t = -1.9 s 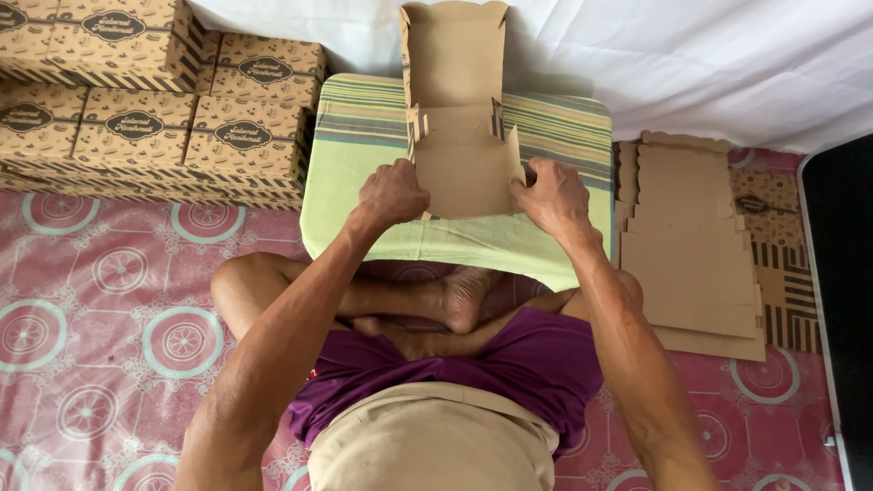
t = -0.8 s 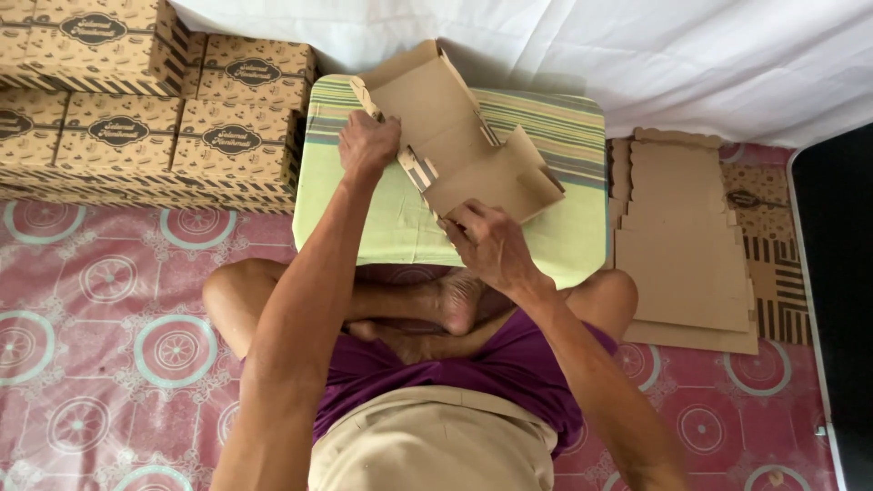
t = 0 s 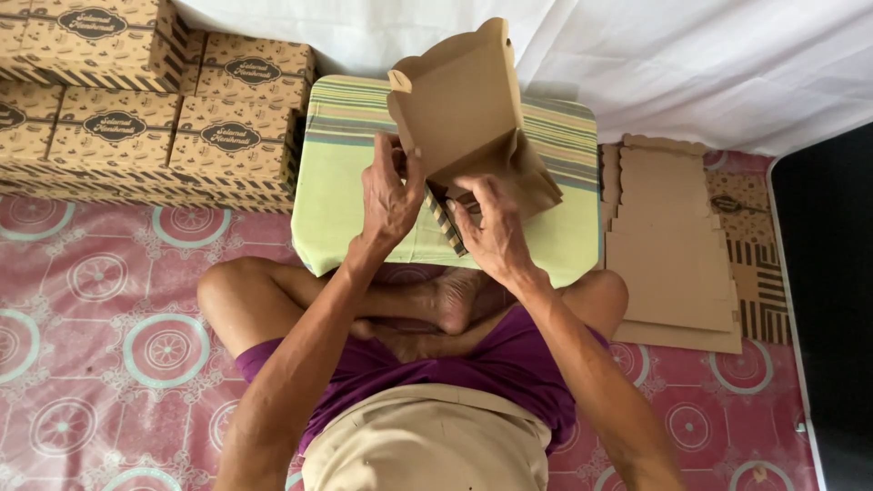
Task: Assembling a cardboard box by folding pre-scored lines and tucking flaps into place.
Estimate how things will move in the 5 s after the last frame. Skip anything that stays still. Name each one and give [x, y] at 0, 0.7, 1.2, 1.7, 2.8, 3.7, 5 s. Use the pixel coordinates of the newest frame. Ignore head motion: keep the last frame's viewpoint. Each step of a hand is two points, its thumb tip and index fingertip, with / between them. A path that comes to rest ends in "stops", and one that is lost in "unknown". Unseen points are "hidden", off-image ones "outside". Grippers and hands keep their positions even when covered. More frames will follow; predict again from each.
brown cardboard box with hinged lid: [471, 140] [466, 149] [469, 155] stops
left hand: [414, 150]/[409, 148] [436, 181]/[406, 173] [424, 193]/[408, 192] [428, 186]/[402, 187] [424, 192]/[407, 192] stops
right hand: [451, 203]/[455, 182] [437, 199]/[433, 195] [445, 195]/[436, 186] [440, 194]/[431, 183] [440, 187]/[435, 176] [438, 186]/[439, 183] [439, 194]/[440, 192]

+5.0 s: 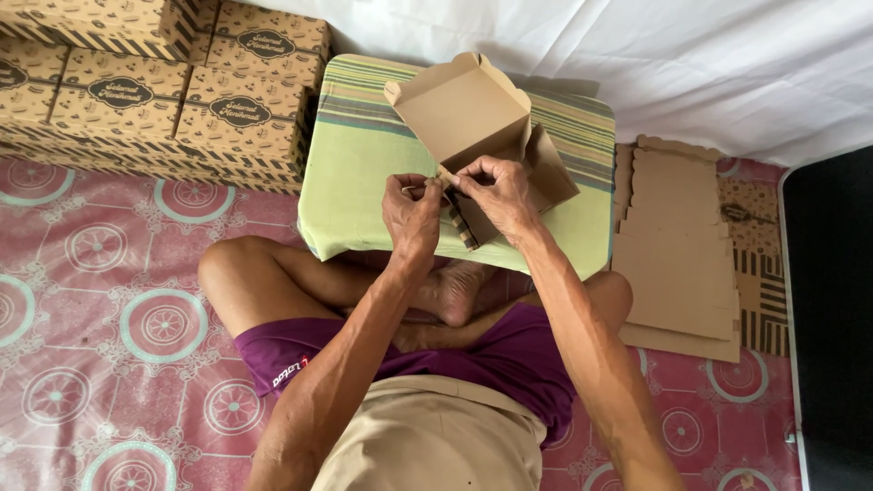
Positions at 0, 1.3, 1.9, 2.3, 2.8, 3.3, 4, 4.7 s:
left hand: [435, 181]/[423, 184] [435, 184]/[436, 173] [422, 194]/[435, 175] [424, 193]/[438, 171] [428, 192]/[439, 172] [427, 192]/[440, 172] [424, 190]/[436, 172] [430, 180]/[439, 174]
right hand: [454, 184]/[455, 182] [455, 186]/[448, 177] [441, 184]/[445, 184] [444, 182]/[446, 183] [443, 178]/[447, 183] [444, 181]/[446, 186] [445, 180]/[447, 191] [556, 154]/[580, 135]

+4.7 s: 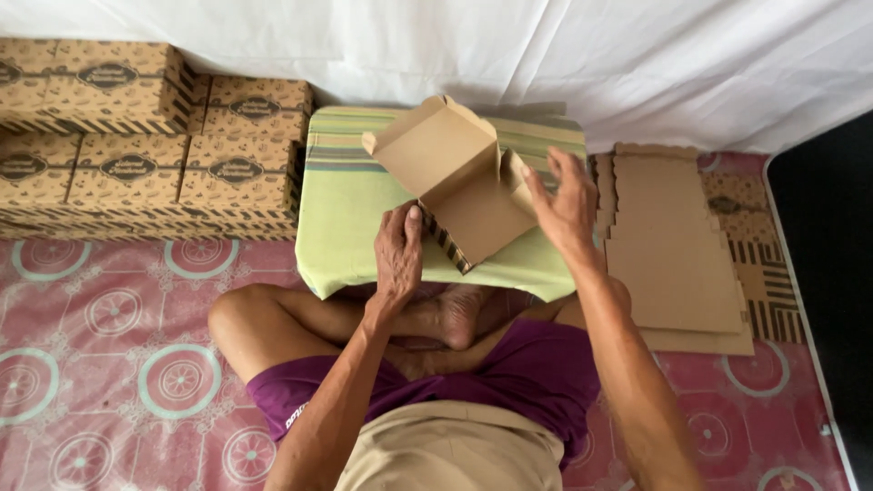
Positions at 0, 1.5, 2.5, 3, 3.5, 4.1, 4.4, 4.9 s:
brown cardboard box with hinged lid: [457, 177] [453, 161] stops
left hand: [412, 209]/[421, 203] [484, 233]/[475, 234] [483, 231]/[479, 232] [486, 230]/[480, 231] [486, 227]/[477, 233] [483, 236]/[474, 242] [485, 233]/[473, 238] [481, 236]/[464, 238]
right hand: [529, 170]/[549, 150] [500, 241]/[503, 233] [497, 241]/[502, 231] [488, 236]/[497, 229] [486, 235]/[496, 228] [489, 234]/[497, 228] [486, 231]/[511, 207] [491, 240]/[503, 246]

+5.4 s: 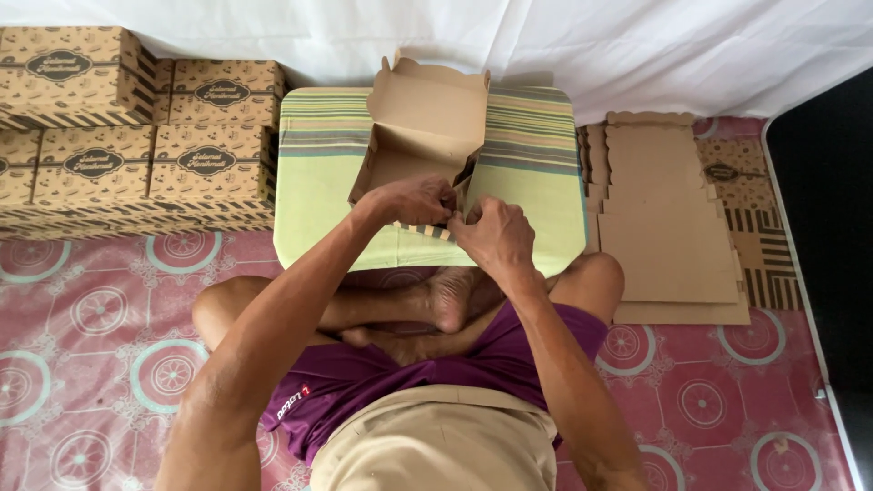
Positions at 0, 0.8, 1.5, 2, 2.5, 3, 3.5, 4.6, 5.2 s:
left hand: [451, 223]/[437, 227] [441, 196]/[432, 208] [444, 185]/[437, 196] [444, 179]/[437, 192] [471, 144]/[458, 155] [465, 162]/[458, 167] [461, 165]/[458, 171] [461, 161]/[459, 165] [458, 168]/[455, 175]
right hand: [460, 222]/[475, 232] [463, 219]/[481, 233] [457, 216]/[471, 230] [452, 217]/[470, 231] [459, 220]/[473, 232] [474, 179]/[481, 179] [483, 178]/[480, 183] [483, 174]/[485, 184] [471, 165]/[479, 178]

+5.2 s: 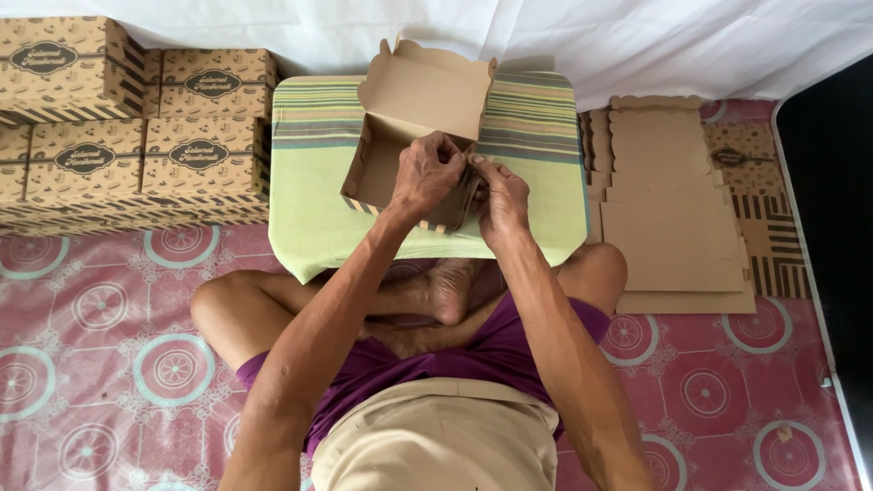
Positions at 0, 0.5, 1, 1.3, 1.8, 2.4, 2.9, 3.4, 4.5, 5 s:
left hand: [460, 158]/[456, 165] [466, 158]/[461, 152] [459, 157]/[460, 159] [463, 161]/[461, 164] [460, 151]/[459, 156] [461, 159]/[459, 164] [468, 155]/[465, 163] [459, 162]/[455, 169] [375, 159]/[376, 168] [377, 155]/[374, 164]

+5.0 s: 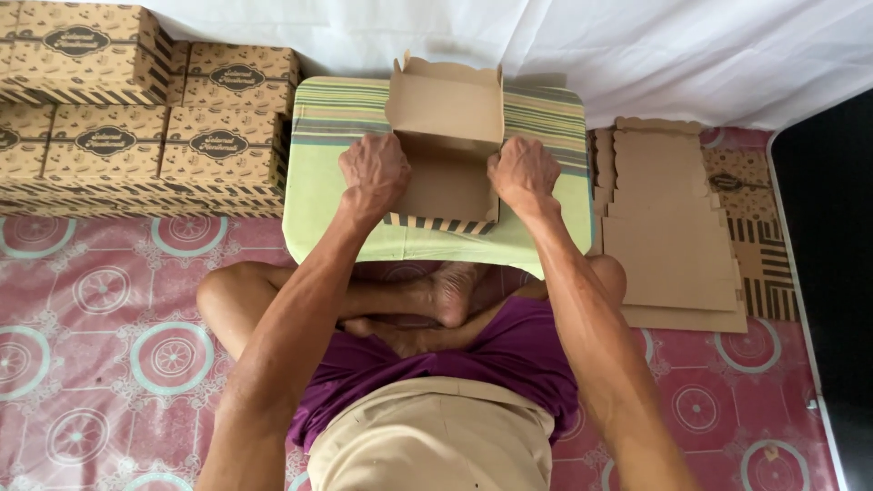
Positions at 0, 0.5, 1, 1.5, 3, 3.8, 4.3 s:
left hand: [394, 156]/[390, 165] [394, 154]/[392, 167] [389, 190]/[375, 196] [394, 194]/[376, 197] [392, 132]/[385, 102] [397, 171]/[397, 108] [392, 165]/[414, 129]
right hand: [499, 158]/[507, 175] [500, 152]/[506, 175] [479, 207]/[501, 221] [487, 215]/[500, 224] [513, 123]/[515, 113] [506, 106]/[521, 79] [527, 87]/[529, 38]

